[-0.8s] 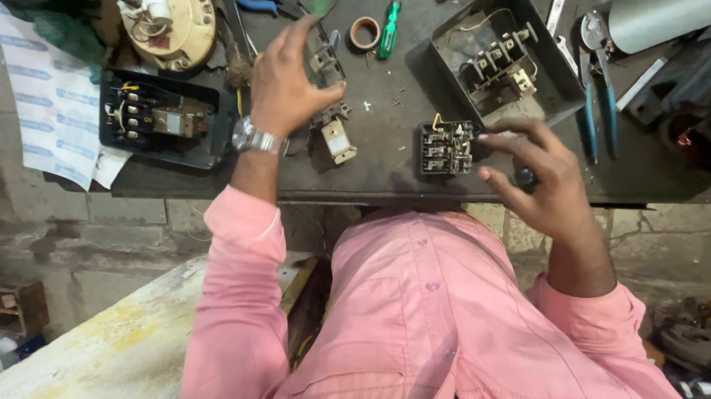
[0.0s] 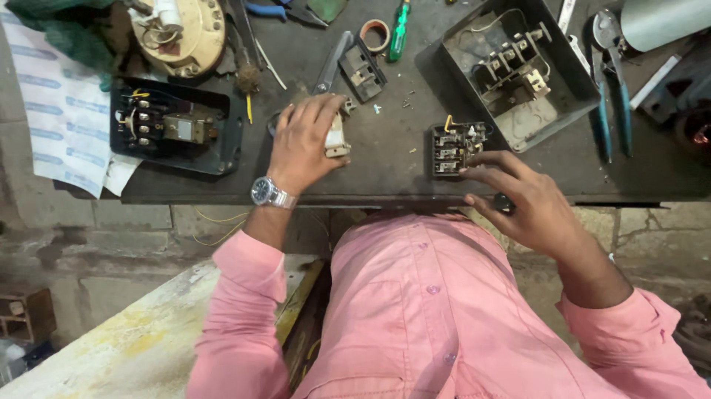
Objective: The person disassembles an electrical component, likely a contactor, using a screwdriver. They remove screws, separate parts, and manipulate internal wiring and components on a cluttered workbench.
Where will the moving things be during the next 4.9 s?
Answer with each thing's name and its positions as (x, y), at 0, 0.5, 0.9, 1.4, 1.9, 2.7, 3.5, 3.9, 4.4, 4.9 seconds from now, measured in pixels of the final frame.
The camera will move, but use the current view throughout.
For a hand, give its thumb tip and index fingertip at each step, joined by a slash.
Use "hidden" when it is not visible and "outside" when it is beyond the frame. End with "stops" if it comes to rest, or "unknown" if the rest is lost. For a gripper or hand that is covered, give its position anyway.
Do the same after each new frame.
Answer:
black contactor block with wires: (459, 150) (459, 150) (449, 154) (425, 181) (425, 166) (377, 174) (416, 152) (399, 148) (432, 225) (435, 222)
metal coil assembly with white label: (336, 131) (301, 84) (327, 121) stops
dark-handled screwdriver: (503, 204) (526, 183) (556, 187) (476, 187) (493, 170) (523, 189) (573, 158) (578, 165) (569, 166) (564, 169)
large black scissors: (323, 84) (315, 44) (301, 54) stops
small white strip: hidden hidden hidden hidden hidden (438, 145) (422, 99) stops
left hand: (346, 164)/(341, 99) (309, 120)/(304, 49) (327, 157)/(341, 94) (396, 138)/(443, 157) (387, 141)/(430, 145) (357, 177)/(371, 146) (431, 159)/(414, 128) (408, 161)/(367, 99) (389, 257)/(390, 106) (389, 251)/(395, 108)
right hand: (471, 201)/(465, 172) (489, 177)/(494, 142) (464, 186)/(457, 113) (445, 215)/(445, 129) (452, 176)/(463, 151) (432, 146)/(443, 130) (554, 148)/(559, 130) (557, 151)/(563, 139) (548, 152)/(548, 141) (541, 153)/(542, 146)

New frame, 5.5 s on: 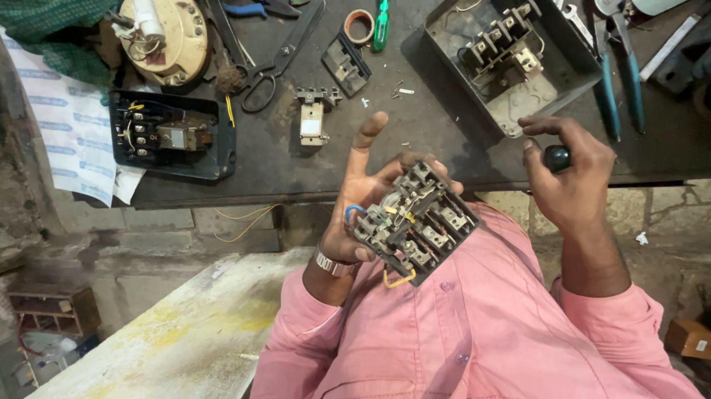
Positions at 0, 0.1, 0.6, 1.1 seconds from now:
black contactor block with wires: (416, 224) (417, 225) (429, 222) (429, 263)
dark-handled screwdriver: (557, 157) (557, 158) (559, 162) (531, 227)
left hand: (370, 255)/(379, 114) (371, 256)/(380, 114) (390, 252)/(390, 120) (400, 307)/(374, 170)
right hand: (532, 143)/(531, 134) (533, 144)/(532, 135) (534, 148)/(531, 135) (488, 225)/(479, 185)

